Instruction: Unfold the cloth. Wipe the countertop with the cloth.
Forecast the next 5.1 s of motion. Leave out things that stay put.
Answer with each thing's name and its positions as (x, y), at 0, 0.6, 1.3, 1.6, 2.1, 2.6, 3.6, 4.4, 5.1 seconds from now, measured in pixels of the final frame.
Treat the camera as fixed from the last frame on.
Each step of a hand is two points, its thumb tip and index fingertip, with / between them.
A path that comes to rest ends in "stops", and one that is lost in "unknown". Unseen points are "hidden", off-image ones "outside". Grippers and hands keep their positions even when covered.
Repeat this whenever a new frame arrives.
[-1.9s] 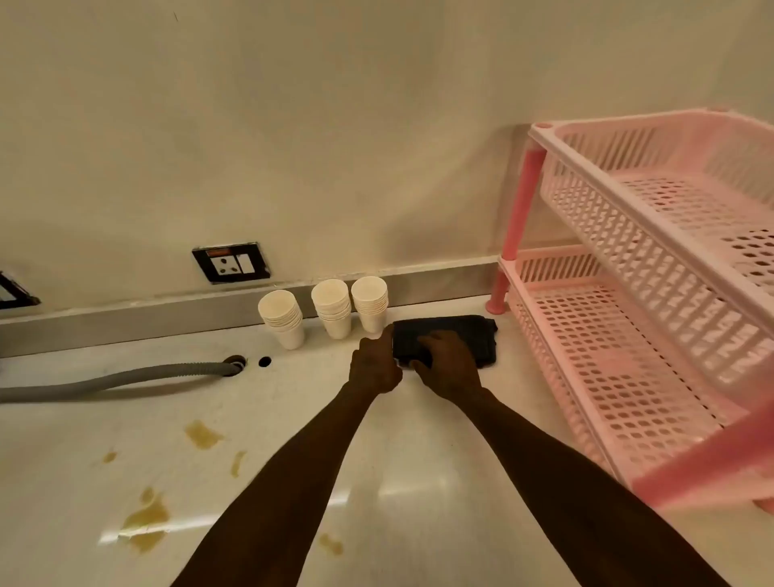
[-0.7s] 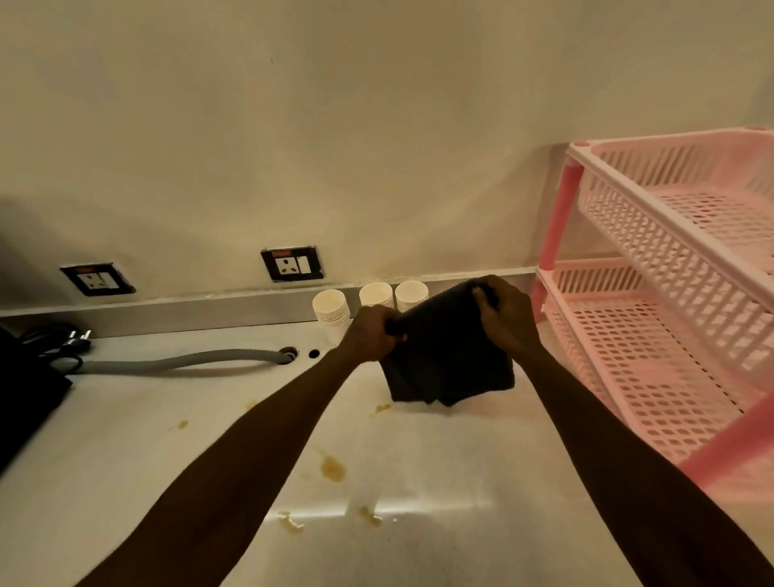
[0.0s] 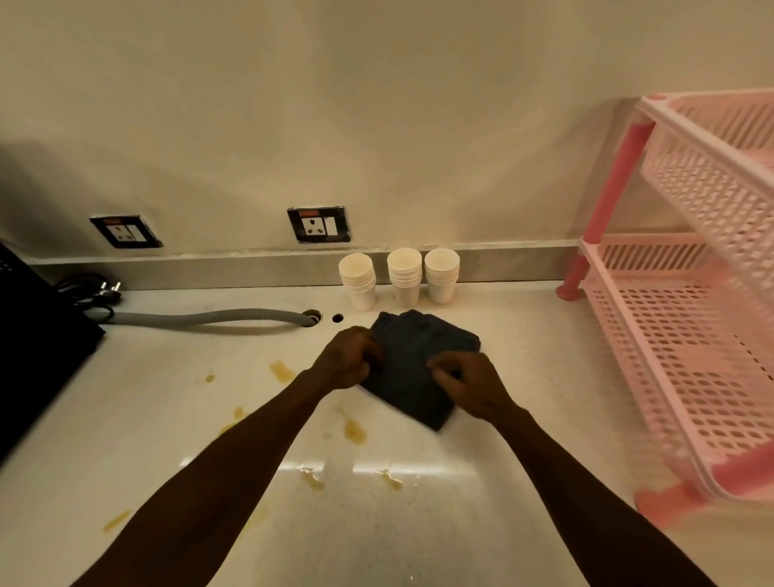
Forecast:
dark gray cloth: (418, 364) (409, 367) (393, 453) (387, 453) (328, 466) (255, 530) (214, 524) (104, 504) (219, 427)
left hand: (362, 366)/(381, 360) (396, 375)/(397, 346) (356, 464)/(369, 430) (295, 459)/(296, 426) (195, 530)/(181, 497) (82, 555)/(77, 526) (60, 483)/(67, 453) (20, 481)/(35, 454) (66, 448)/(77, 423)
right hand: (435, 373)/(432, 365) (406, 372)/(415, 340) (377, 469)/(390, 424) (351, 469)/(374, 416) (286, 490)/(316, 427) (200, 567)/(239, 489) (175, 535)/(210, 485) (63, 529)/(73, 492) (198, 416)/(225, 393)

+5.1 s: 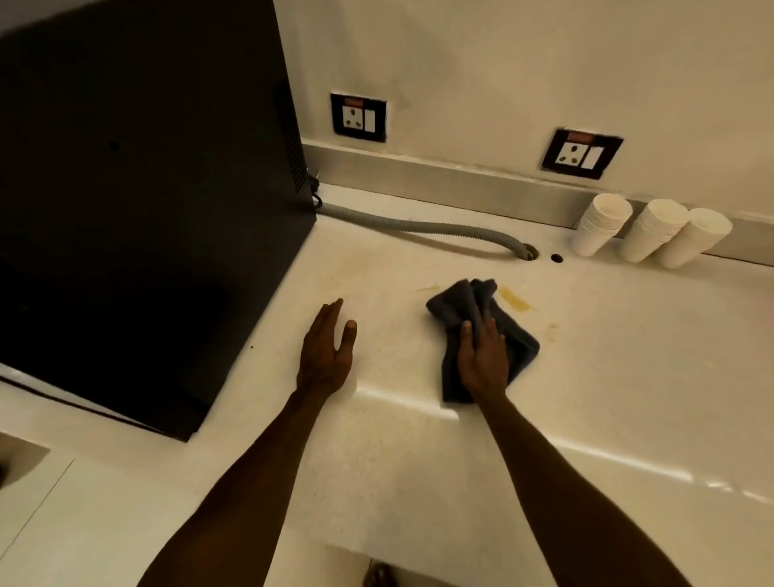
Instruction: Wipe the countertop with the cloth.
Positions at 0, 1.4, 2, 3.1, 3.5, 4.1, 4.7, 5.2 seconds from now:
dark gray cloth: (480, 338) (597, 376) (463, 313) (503, 392) (454, 390) (564, 434) (408, 457) (584, 483)
left hand: (349, 323)/(339, 302) (392, 326)/(382, 296) (395, 324)/(379, 294) (391, 333)/(377, 300) stops
right hand: (467, 323)/(479, 307) (584, 360)/(604, 349) (448, 310)/(449, 288) (469, 403)/(486, 358) (418, 403)/(436, 356) (528, 441)/(550, 394) (366, 478)/(381, 421) (552, 486)/(562, 440)

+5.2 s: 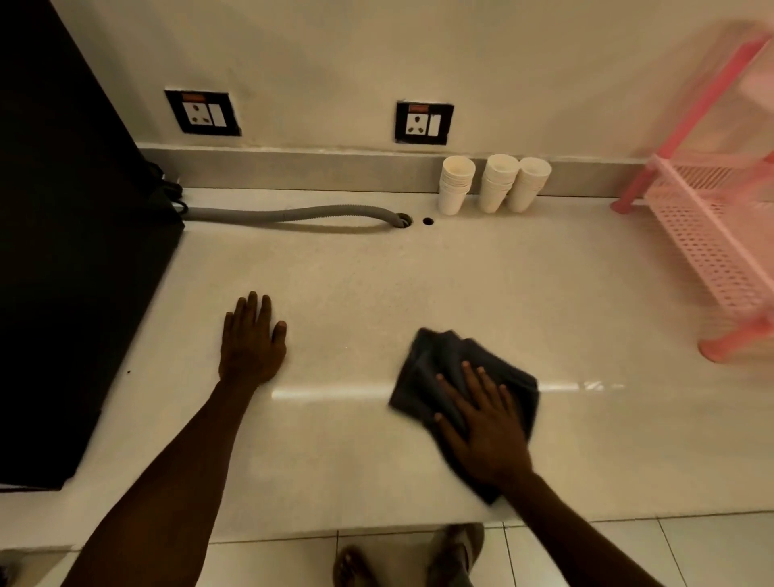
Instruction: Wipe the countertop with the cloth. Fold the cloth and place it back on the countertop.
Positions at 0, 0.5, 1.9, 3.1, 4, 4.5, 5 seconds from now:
dark gray cloth: (467, 404) (552, 426) (496, 374) (520, 333) (574, 326) (593, 280) (593, 243)
left hand: (280, 324)/(262, 296) (281, 324)/(263, 297) (472, 351)/(452, 344) (442, 317)/(465, 270) (498, 295)/(525, 282) (562, 247)/(549, 233) (572, 226)/(550, 217)
right hand: (442, 415)/(446, 375) (518, 417)/(535, 388) (566, 320)/(518, 331) (586, 320)/(581, 289) (640, 310)/(639, 302) (640, 279)/(644, 262) (632, 241)/(635, 231)

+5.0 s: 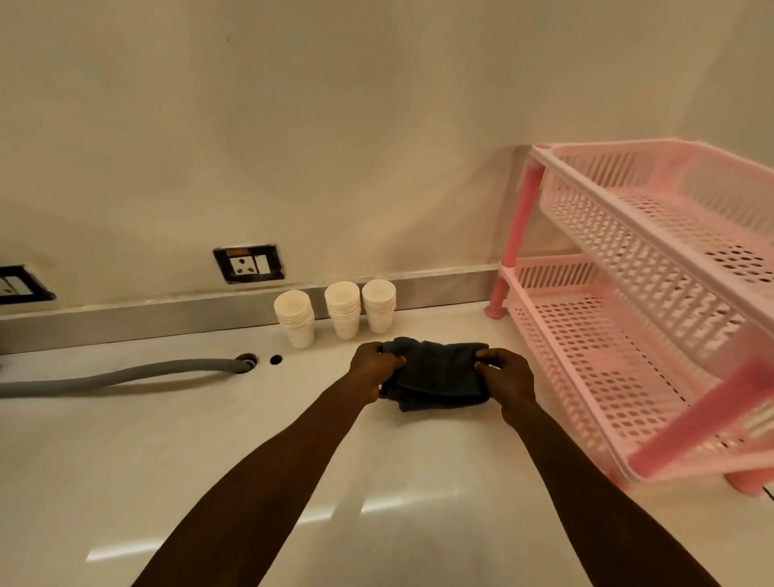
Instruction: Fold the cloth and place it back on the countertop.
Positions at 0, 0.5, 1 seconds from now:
dark gray cloth: (434, 374) (449, 327) (439, 326)
left hand: (405, 360)/(390, 348) (432, 335)/(429, 305) (442, 348)/(434, 319)
right hand: (476, 368)/(477, 356) (475, 333)/(477, 313) (460, 338)/(465, 325)

